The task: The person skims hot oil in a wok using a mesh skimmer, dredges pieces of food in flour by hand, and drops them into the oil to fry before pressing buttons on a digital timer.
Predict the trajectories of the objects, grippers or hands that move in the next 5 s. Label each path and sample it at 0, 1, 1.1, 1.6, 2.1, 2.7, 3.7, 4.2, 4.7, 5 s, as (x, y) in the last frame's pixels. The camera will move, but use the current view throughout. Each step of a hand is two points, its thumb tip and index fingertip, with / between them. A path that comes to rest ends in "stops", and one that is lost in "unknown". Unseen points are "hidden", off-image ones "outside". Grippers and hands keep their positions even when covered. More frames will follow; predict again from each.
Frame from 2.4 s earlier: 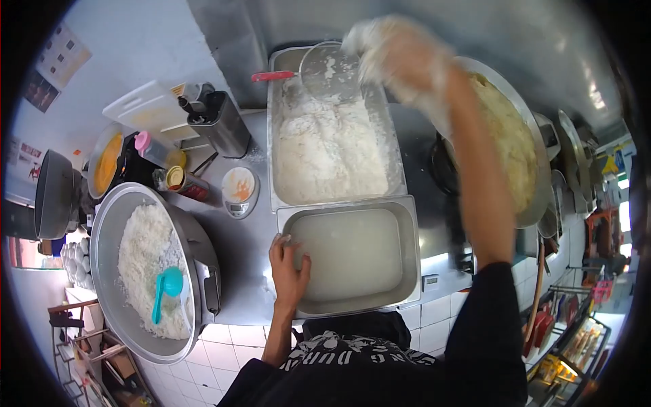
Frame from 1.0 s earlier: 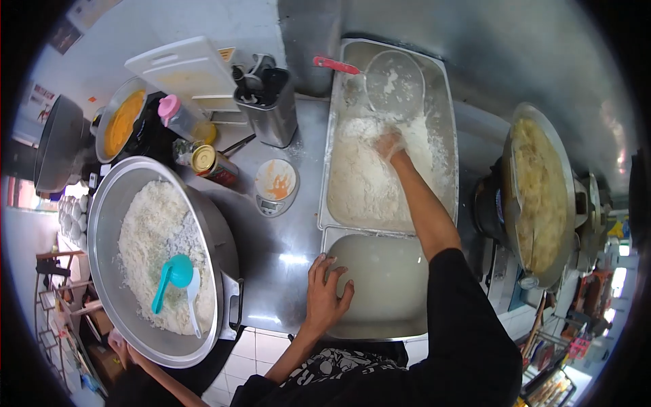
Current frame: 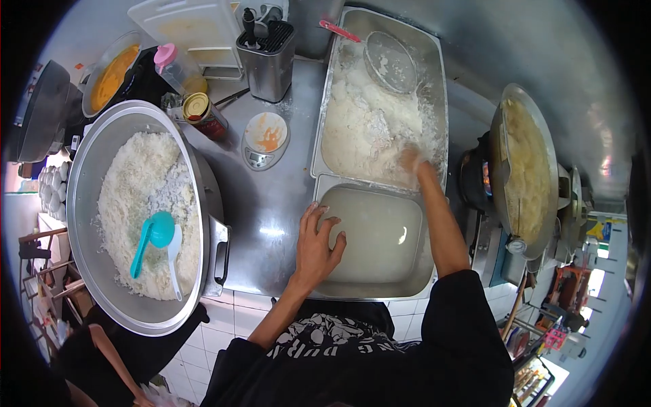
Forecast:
flour-coated food piece: (392, 159) (401, 138) (409, 132) (448, 90) (534, 117) hidden hidden hidden hidden hidden
right hand: (404, 159)/(406, 157) (402, 140)/(403, 139) (408, 134)/(408, 132) (462, 104)/(457, 102) (552, 121)/(550, 122) (558, 103)/(557, 101) (363, 117)/(364, 118) (348, 105)/(352, 104) (346, 103)/(349, 102) (344, 101)/(346, 102)

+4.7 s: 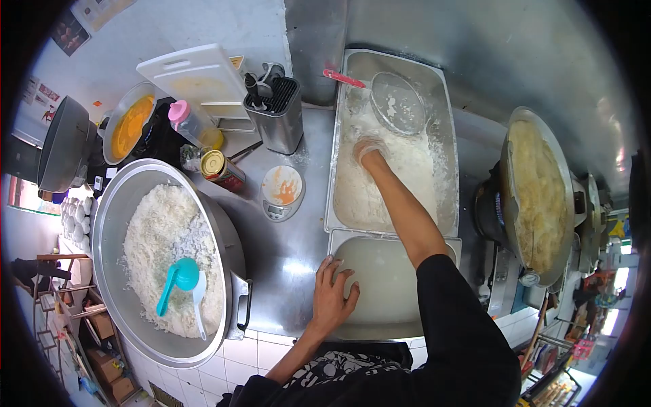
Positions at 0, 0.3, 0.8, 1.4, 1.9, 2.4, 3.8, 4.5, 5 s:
flour-coated food piece: (361, 147) (362, 147) (382, 140) (387, 166) (524, 125) (569, 218) hidden hidden hidden
right hand: (356, 150)/(360, 149) (355, 148)/(357, 149) (394, 148)/(393, 146) (394, 168)/(395, 166) (536, 144)/(527, 134) (573, 221)/(573, 215) (389, 208)/(389, 202) (414, 199)/(416, 197) (406, 227)/(397, 216)

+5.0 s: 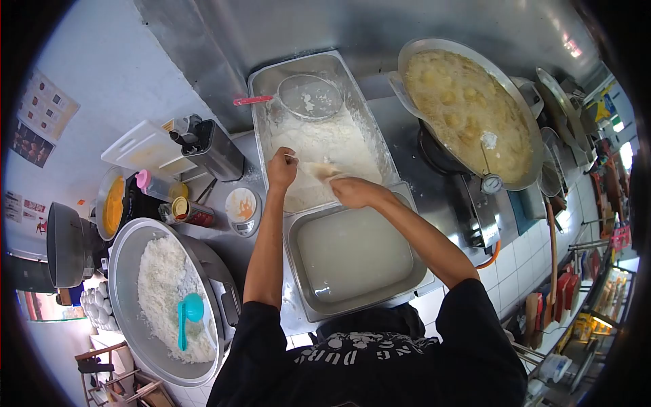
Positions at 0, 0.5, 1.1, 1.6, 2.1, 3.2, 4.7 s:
dial probe thermometer: (491, 184) (491, 184) (491, 184) (491, 184) (491, 184) (491, 184) (462, 160)
clear plastic glove: (321, 171) (332, 162) (317, 123) (329, 104) stops
left hand: (295, 160)/(292, 153) (295, 153)/(291, 147) (289, 175)/(285, 172) (322, 212)/(318, 205) (476, 224)/(480, 211) (497, 196)/(500, 177) (483, 303)/(473, 304)
right hand: (338, 191)/(329, 186) (348, 178)/(348, 170) (328, 109)/(330, 103) (452, 265)/(459, 257) (443, 276)/(447, 271) (446, 275)/(457, 268) (418, 365)/(416, 367)

